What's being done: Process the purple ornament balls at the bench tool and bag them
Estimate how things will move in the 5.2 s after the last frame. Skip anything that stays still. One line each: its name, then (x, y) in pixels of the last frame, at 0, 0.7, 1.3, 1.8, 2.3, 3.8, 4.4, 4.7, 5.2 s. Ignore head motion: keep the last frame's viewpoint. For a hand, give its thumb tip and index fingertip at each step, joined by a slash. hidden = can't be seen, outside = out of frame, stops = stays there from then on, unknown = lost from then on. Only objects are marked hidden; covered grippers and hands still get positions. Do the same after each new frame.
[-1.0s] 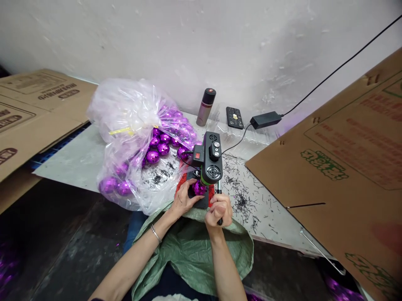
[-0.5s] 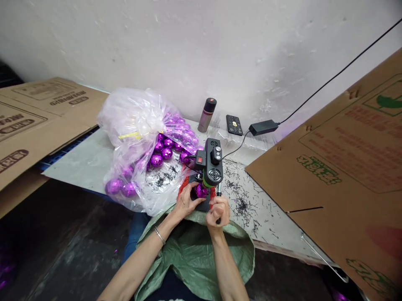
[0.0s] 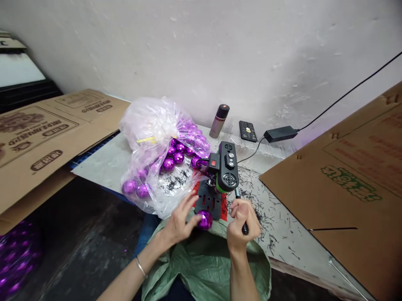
black drill press lever: (242, 217) (242, 216) (245, 211) (245, 211) (245, 211) (236, 219) (234, 219) (233, 218) (242, 218)
purple ornament ball: (168, 164) (178, 171) outside hidden hidden hidden hidden hidden hidden
purple ornament ball: (178, 157) (178, 157) (178, 157) (178, 160) (183, 173) (213, 197) (213, 197) (212, 197) (200, 227)
left hand: (195, 209)/(196, 191) (175, 167)/(180, 168) (201, 197)/(201, 192) (181, 163)/(179, 154) (181, 168)/(181, 165) (214, 207)/(210, 189) (214, 205)/(211, 189) (215, 205)/(211, 188) (197, 202)/(197, 186)
right hand: (242, 205)/(231, 218) (231, 207)/(237, 202) outside unknown

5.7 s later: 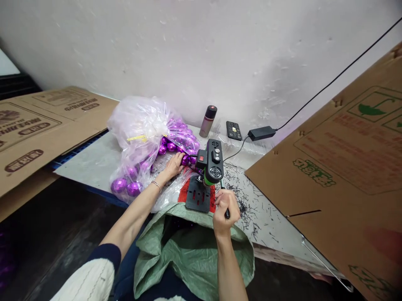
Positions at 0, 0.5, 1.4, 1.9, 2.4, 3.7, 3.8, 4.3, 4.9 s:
black drill press lever: (225, 206) (230, 200) (231, 202) (221, 209) (219, 208) (224, 206) (224, 207) (232, 199) (231, 203)
purple ornament ball: (185, 160) (174, 172) (201, 191) (201, 192) (201, 192) hidden hidden hidden hidden
purple ornament ball: hidden hidden (173, 153) (173, 153) (173, 153) (175, 153) (174, 155) (190, 188) (202, 189)
left hand: (183, 166)/(186, 156) (173, 170)/(176, 169) (204, 197)/(200, 183) (204, 198)/(201, 184) (203, 197)/(201, 184) (180, 158)/(175, 149) (180, 161)/(175, 151) (188, 188)/(189, 185) (202, 198)/(199, 184)
right hand: (225, 196)/(216, 207) (229, 187)/(221, 202) (227, 191)/(219, 201) (221, 203)/(211, 208) (220, 205)/(210, 208) (224, 198)/(215, 208) (224, 197)/(215, 209) (229, 187)/(220, 200) (226, 191)/(219, 200)

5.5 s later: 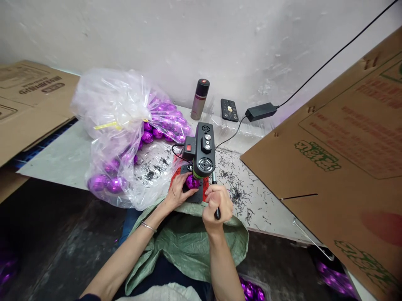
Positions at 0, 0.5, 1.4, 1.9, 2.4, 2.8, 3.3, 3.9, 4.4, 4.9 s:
black drill press lever: (216, 203) (212, 203) (225, 198) (216, 203) (215, 203) (217, 203) (222, 200) stops
purple ornament ball: (193, 181) (192, 182) (190, 187) (175, 233) hidden hidden hidden hidden hidden hidden
purple ornament ball: hidden hidden hidden hidden (178, 151) (166, 173) (178, 184) (186, 178) (194, 181) (193, 181)
left hand: (196, 188)/(192, 174) (196, 188)/(192, 174) (197, 193)/(194, 177) (178, 157)/(183, 154) (184, 157)/(180, 151) (160, 169)/(168, 170) (174, 180)/(179, 174) (190, 183)/(182, 172) (196, 187)/(189, 174) (196, 188)/(192, 173)
right hand: (214, 193)/(204, 203) (211, 199)/(201, 205) (220, 186)/(210, 199) (215, 193)/(205, 205) (214, 194)/(205, 206) (215, 191)/(206, 204) (219, 187)/(209, 201) (219, 184)/(210, 199) (218, 186)/(209, 200) (217, 187)/(209, 202)

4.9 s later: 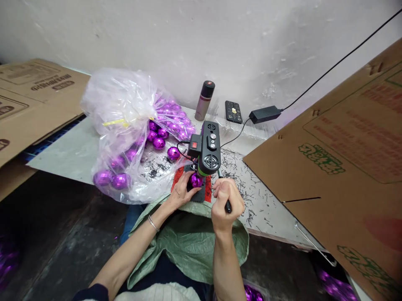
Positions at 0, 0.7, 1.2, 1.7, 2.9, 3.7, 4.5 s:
black drill press lever: (226, 198) (215, 202) (215, 202) (214, 202) (222, 199) (223, 201) (216, 202)
purple ornament ball: (173, 154) (173, 154) (173, 154) (173, 154) (169, 166) (196, 183) (196, 182)
left hand: (199, 187)/(195, 172) (198, 189)/(194, 174) (199, 190)/(194, 173) (200, 189)/(194, 173) (170, 165)/(167, 157) (198, 190)/(195, 175) (199, 191)/(194, 174)
right hand: (222, 185)/(213, 199) (214, 196)/(204, 201) (215, 199)/(205, 203) (215, 200)/(205, 203) (221, 188)/(210, 200) (220, 189)/(210, 199) (216, 198)/(205, 202)

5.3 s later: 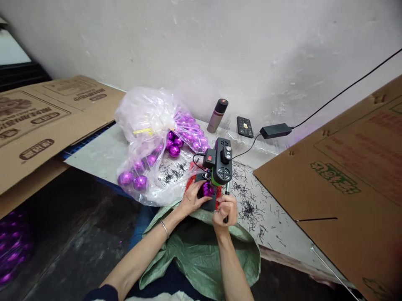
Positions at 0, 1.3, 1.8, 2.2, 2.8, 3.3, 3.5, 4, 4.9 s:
black drill press lever: (226, 209) (242, 203) (243, 204) (236, 209) (229, 210) (226, 211) (240, 208) (234, 209) (233, 210)
purple ornament ball: (175, 151) (189, 180) (206, 187) (209, 189) (209, 189) (208, 189) (208, 189) (195, 228) hidden
left hand: (211, 198)/(207, 182) (188, 181)/(188, 176) (207, 195)/(202, 180) (211, 198)/(207, 182) (211, 199)/(207, 182) (212, 199)/(208, 183) (212, 199)/(208, 182) (189, 173)/(187, 162) (180, 145)/(180, 147)
right hand: (228, 206)/(218, 211) (241, 190)/(230, 204) (242, 190)/(231, 203) (235, 199)/(223, 208) (229, 207)/(217, 211) (227, 208)/(215, 212) (239, 196)/(227, 208) (234, 200)/(224, 211) (232, 199)/(223, 211)

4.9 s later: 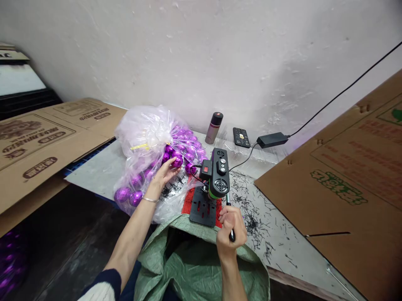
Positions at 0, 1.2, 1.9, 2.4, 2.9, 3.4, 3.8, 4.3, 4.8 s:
black drill press lever: (231, 226) (239, 218) (237, 222) (227, 225) (227, 225) (227, 226) (230, 226) (235, 223) (234, 221)
purple ornament ball: (177, 161) (203, 198) (206, 201) (206, 204) (207, 204) (207, 203) (206, 204) (195, 248) hidden
purple ornament ball: (191, 169) (191, 169) (191, 169) (191, 169) (191, 169) (191, 169) (191, 169) (191, 169) (183, 174)
left hand: (178, 158)/(178, 159) (204, 205)/(199, 191) (208, 209)/(204, 193) (208, 211)/(206, 194) (208, 211)/(205, 194) (209, 212)/(206, 194) (210, 212)/(207, 194) (196, 261)/(194, 228) (188, 177)/(185, 166)
right hand: (229, 214)/(220, 227) (234, 203)/(228, 218) (232, 208)/(224, 220) (227, 219)/(217, 225) (226, 221)/(217, 226) (227, 222)/(217, 227) (231, 217)/(220, 225) (233, 208)/(223, 221) (232, 209)/(223, 223)

